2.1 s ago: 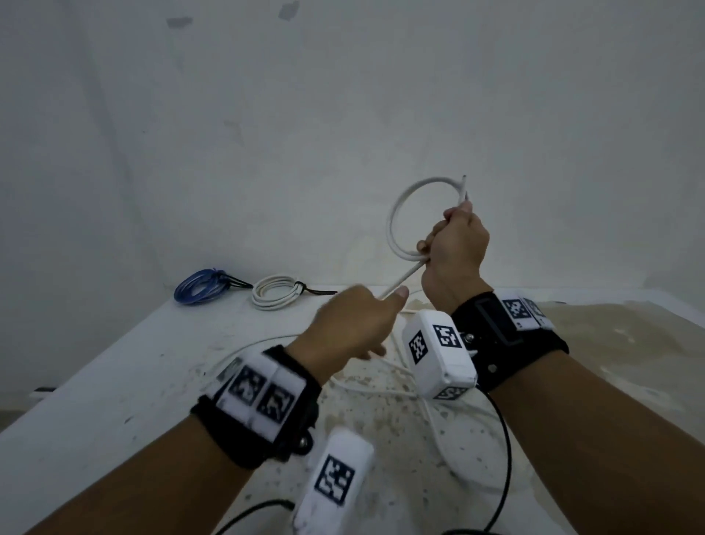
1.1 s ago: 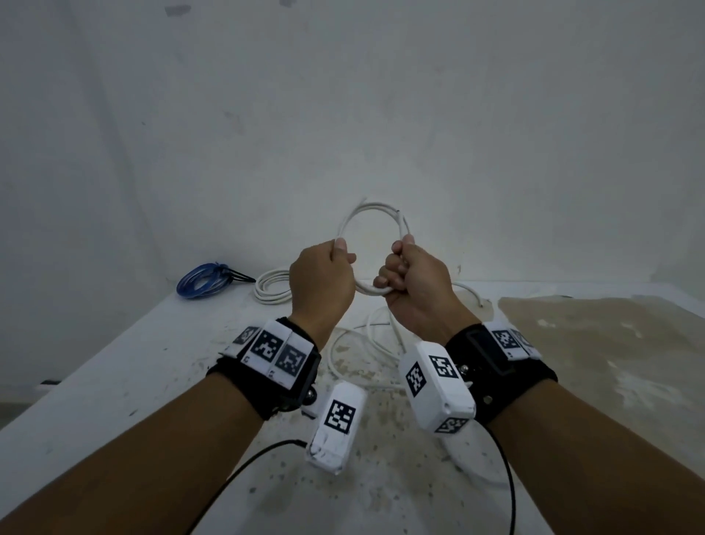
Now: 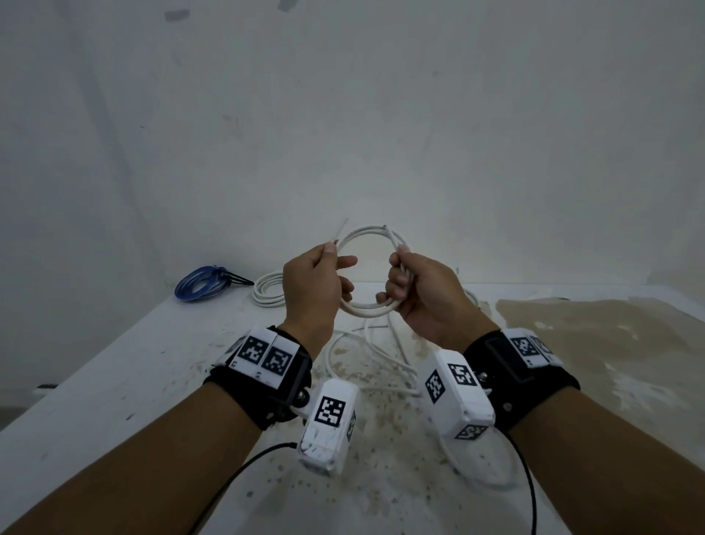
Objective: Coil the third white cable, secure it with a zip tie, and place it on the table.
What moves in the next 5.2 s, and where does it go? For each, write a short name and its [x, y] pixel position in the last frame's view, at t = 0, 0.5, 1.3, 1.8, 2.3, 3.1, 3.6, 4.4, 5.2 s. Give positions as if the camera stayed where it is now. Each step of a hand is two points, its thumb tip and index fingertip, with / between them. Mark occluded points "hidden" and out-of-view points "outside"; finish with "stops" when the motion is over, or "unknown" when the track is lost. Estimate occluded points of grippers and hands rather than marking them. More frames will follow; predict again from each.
short white cable coil: [370, 271] [371, 279] [372, 285] [361, 290] [376, 266] [366, 277] [366, 284] [359, 299] [365, 316]
left hand: [328, 246]/[346, 247] [326, 246]/[343, 248] [334, 241]/[352, 246] [312, 231]/[332, 240] [329, 263]/[347, 270] [345, 233]/[357, 231] [349, 244]/[359, 254] [357, 244]/[362, 256] [372, 270]/[380, 271]
right hand: [397, 249]/[391, 264] [393, 259]/[385, 274] [380, 253]/[380, 268] [378, 257]/[376, 270] [412, 248]/[406, 257] [380, 257]/[378, 273] [379, 261]/[379, 277] [376, 270]/[370, 286] [378, 263]/[369, 292]

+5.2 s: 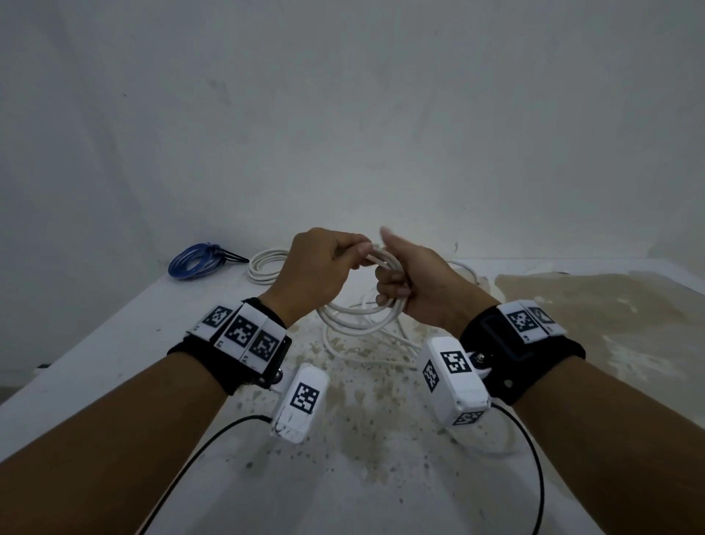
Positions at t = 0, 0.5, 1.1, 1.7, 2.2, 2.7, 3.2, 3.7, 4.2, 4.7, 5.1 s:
short white cable coil: [361, 289] [356, 247] [363, 243] [351, 253] [357, 252] [359, 258] [358, 269] [365, 274] [358, 235] [357, 244] [368, 249]
left hand: [368, 241]/[377, 242] [337, 193]/[347, 197] [315, 208]/[325, 205] [320, 210]/[335, 226] [322, 203]/[333, 228] [360, 204]/[361, 204] [371, 214]/[358, 228] [373, 215]/[362, 233] [327, 181]/[336, 199] [324, 188]/[331, 208] [347, 197]/[347, 217]
right hand: [375, 234]/[365, 264] [398, 216]/[371, 234] [389, 231]/[388, 238] [380, 233]/[369, 244] [377, 224]/[371, 239] [383, 222]/[376, 244] [387, 214]/[374, 240] [383, 224]/[372, 240] [399, 219]/[361, 221] [375, 232]/[367, 239] [396, 242]/[386, 234]

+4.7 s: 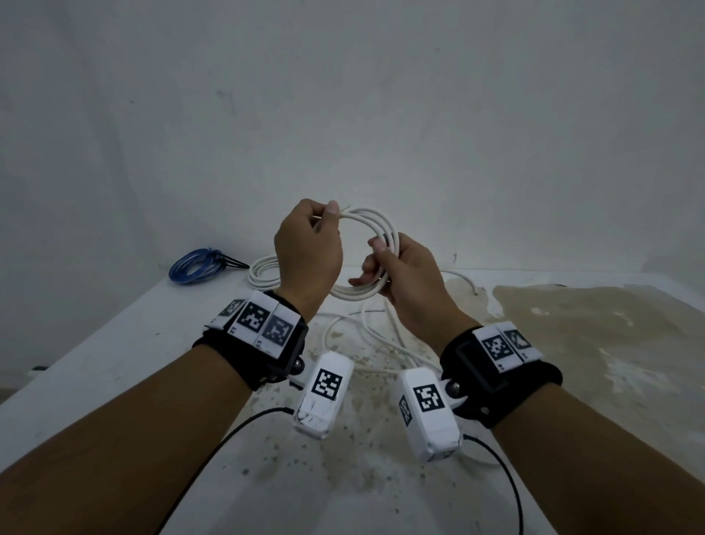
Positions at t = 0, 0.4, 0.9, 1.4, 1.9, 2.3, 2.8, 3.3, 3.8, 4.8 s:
short white cable coil: [359, 254] [370, 259] [372, 286] [442, 298] [584, 367] [559, 361] [515, 337] [370, 291] [363, 298] [349, 297]
black zip tie: hidden hidden hidden outside outside outside [576, 284] [365, 270] [368, 272] [347, 255]
left hand: [328, 199]/[334, 218] [350, 208]/[349, 227] [372, 229]/[374, 242] [453, 244]/[454, 257] [608, 304]/[604, 327] [582, 297]/[577, 318] [530, 276]/[526, 296] [371, 246]/[372, 259] [366, 255]/[375, 268] [344, 253]/[350, 265]
right hand: [377, 243]/[369, 249] [397, 253]/[387, 244] [385, 230]/[374, 254] [474, 238]/[446, 269] outside outside [602, 282]/[603, 286] [376, 231]/[381, 245] [370, 236]/[371, 248] [358, 240]/[349, 227]

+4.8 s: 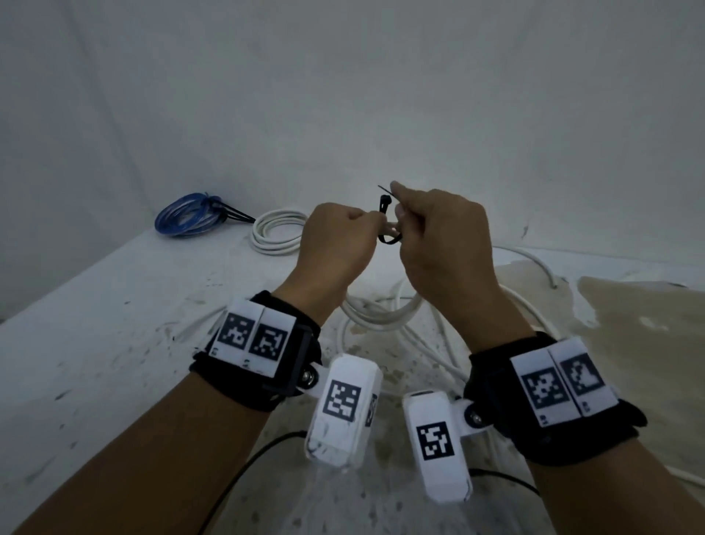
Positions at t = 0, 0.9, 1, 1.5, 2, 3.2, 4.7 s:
short white cable coil: [380, 283] [373, 293] [372, 291] [376, 297] [408, 294] [426, 296] [425, 288]
black zip tie: [386, 221] [382, 231] [385, 230] [407, 243] [419, 237] [436, 214] [430, 230]
left hand: [379, 216]/[387, 236] [376, 237]/[376, 266] [379, 232]/[375, 262] [396, 236]/[399, 260] [413, 224]/[415, 254] [414, 221]/[435, 232] [416, 219]/[433, 227]
right hand: [404, 198]/[392, 176] [401, 216]/[394, 224] [399, 212]/[393, 221] [416, 230]/[401, 218] [421, 208]/[416, 217] [433, 193]/[437, 211] [422, 194]/[418, 238]

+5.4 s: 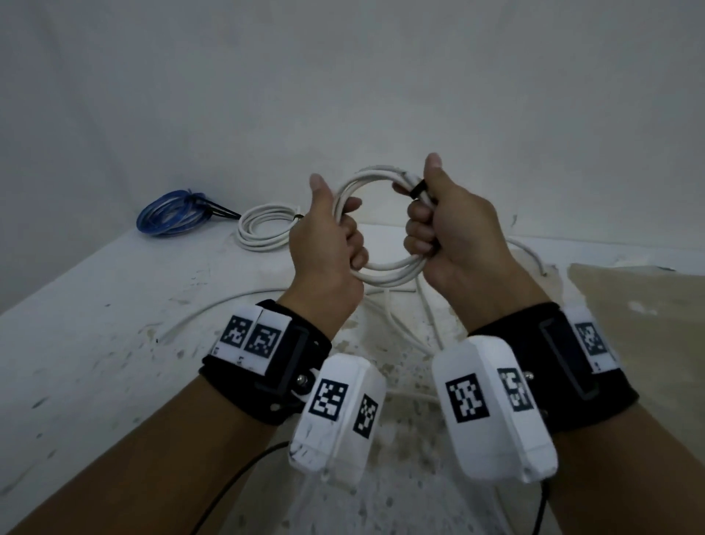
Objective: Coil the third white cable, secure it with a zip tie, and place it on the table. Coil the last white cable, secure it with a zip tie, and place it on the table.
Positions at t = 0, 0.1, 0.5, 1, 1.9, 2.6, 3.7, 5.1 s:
short white cable coil: [383, 226] [375, 227] [384, 223] [345, 221] [252, 212] [266, 221] stops
black zip tie: [419, 190] [409, 192] [421, 192] [384, 193] [276, 197] [314, 213] stops
long white cable: [402, 329] [402, 329] [402, 329] [402, 329] [402, 329] [402, 329] [460, 332] [403, 304]
left hand: [316, 176]/[359, 206] [306, 181]/[347, 209] [321, 173]/[357, 198] [287, 180]/[307, 198] [191, 236]/[207, 245] [203, 245]/[213, 252] [427, 276]/[420, 274] [199, 51]/[187, 66]
right hand: [431, 156]/[392, 189] [424, 158]/[381, 193] [439, 159]/[395, 191] [380, 177]/[361, 202] [274, 181]/[264, 193] [325, 187]/[322, 219] [558, 338]/[589, 350] [593, 172]/[597, 193]

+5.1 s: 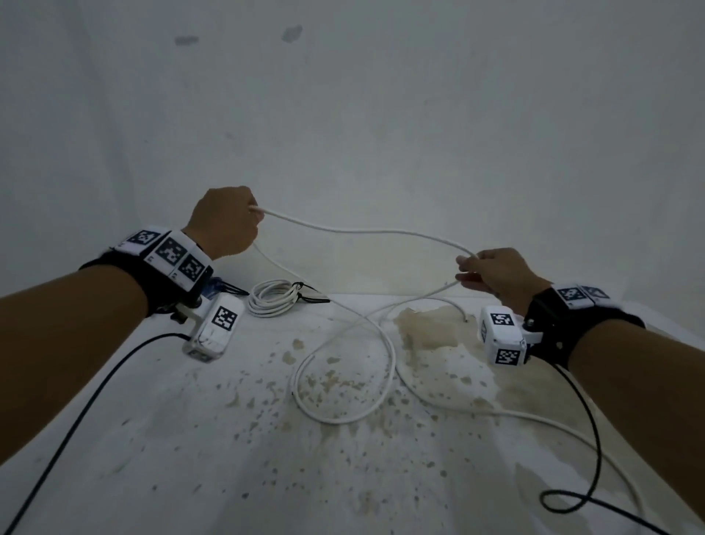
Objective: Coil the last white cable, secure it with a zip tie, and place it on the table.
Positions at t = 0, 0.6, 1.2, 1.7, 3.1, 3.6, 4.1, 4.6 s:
long white cable: [363, 331] [383, 351] [442, 339] [354, 330] [350, 356] [347, 356] [367, 348] [365, 353]
left hand: [256, 211]/[248, 217] [342, 316]/[334, 297] [441, 316]/[436, 326] [336, 150]/[334, 159] [256, 284]/[218, 301] [313, 232]/[335, 215] [354, 293]/[338, 346] [309, 267]/[316, 263]
right hand: [458, 259]/[463, 269] [470, 296]/[469, 309] [487, 318]/[485, 339] [438, 340]/[429, 322] [471, 342]/[505, 331] [418, 262]/[421, 293] [462, 196]/[437, 197] [443, 243]/[422, 257]

